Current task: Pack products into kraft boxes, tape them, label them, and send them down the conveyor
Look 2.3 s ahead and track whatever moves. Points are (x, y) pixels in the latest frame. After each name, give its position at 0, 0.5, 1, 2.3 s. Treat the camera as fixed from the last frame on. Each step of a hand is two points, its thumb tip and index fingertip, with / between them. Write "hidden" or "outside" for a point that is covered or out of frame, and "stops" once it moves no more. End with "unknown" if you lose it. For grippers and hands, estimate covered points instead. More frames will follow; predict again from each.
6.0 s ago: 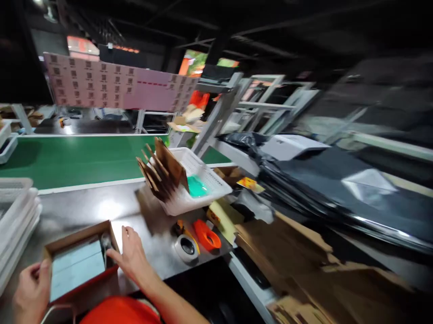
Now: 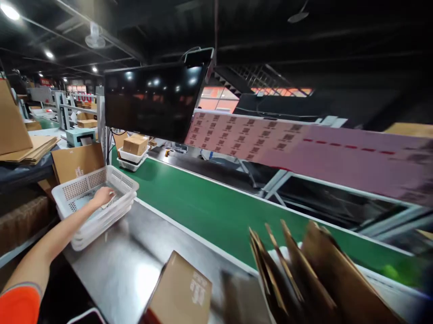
shipping label: hidden (117, 194) (184, 285) (180, 307)

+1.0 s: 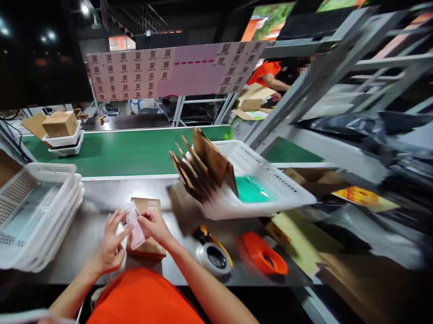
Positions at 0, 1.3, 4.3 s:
shipping label: (133, 225) (134, 242) (120, 144)
left hand: (125, 237)/(133, 222) (139, 228)/(135, 237) (103, 256)/(99, 260)
right hand: (134, 217)/(136, 222) (140, 230)/(139, 234) (85, 165)/(90, 168)

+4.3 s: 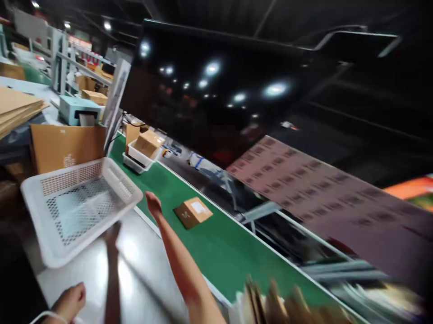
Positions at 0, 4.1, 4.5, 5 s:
larger kraft box: hidden (122, 284) outside outside
right hand: (144, 191)/(145, 196) (163, 296)/(166, 262) (207, 309)/(202, 273) unknown

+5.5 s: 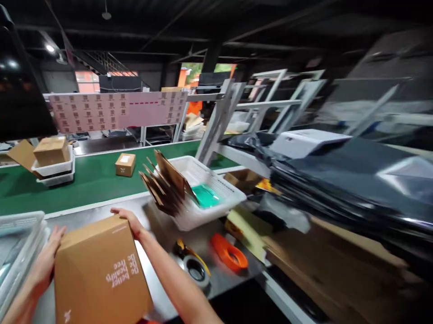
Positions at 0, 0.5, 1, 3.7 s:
larger kraft box: (101, 274) (110, 259) (119, 254) (120, 255)
yellow tape dispenser with tape roll: (194, 266) (194, 266) (176, 270) (183, 248)
left hand: (58, 231)/(67, 228) (80, 272)/(86, 250) (91, 253)/(98, 239) (97, 228)/(94, 241)
right hand: (119, 212)/(111, 211) (163, 255)/(160, 239) (182, 265)/(182, 258) (192, 254)/(179, 248)

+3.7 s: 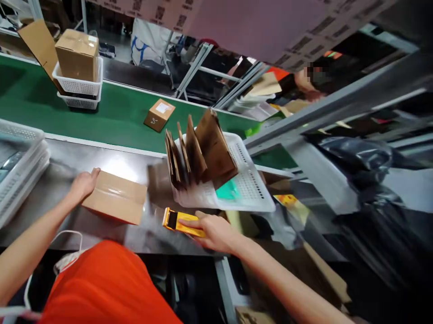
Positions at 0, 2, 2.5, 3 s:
larger kraft box: (116, 197) (77, 202) stops
left hand: (100, 169)/(95, 177) outside outside outside
right hand: (190, 231)/(176, 218) (71, 163)/(70, 165) unknown

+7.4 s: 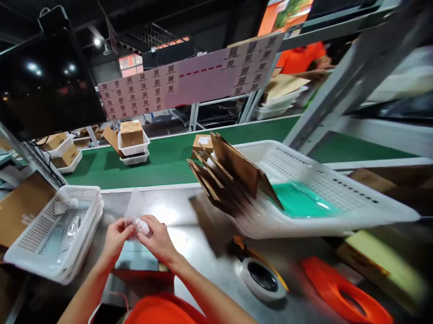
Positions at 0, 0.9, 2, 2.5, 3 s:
small white product bottle: (141, 226) (153, 255) (145, 230) (127, 242) (145, 242)
clear bubble wrap pouch: (135, 212) (135, 218) (149, 225) (130, 232) (140, 236)
left hand: (136, 224)/(133, 224) (149, 231)/(155, 230) (145, 242)/(141, 232) (127, 229)/(126, 229) (135, 238)/(140, 233)
right hand: (140, 231)/(136, 220) (143, 238)/(143, 239) unknown

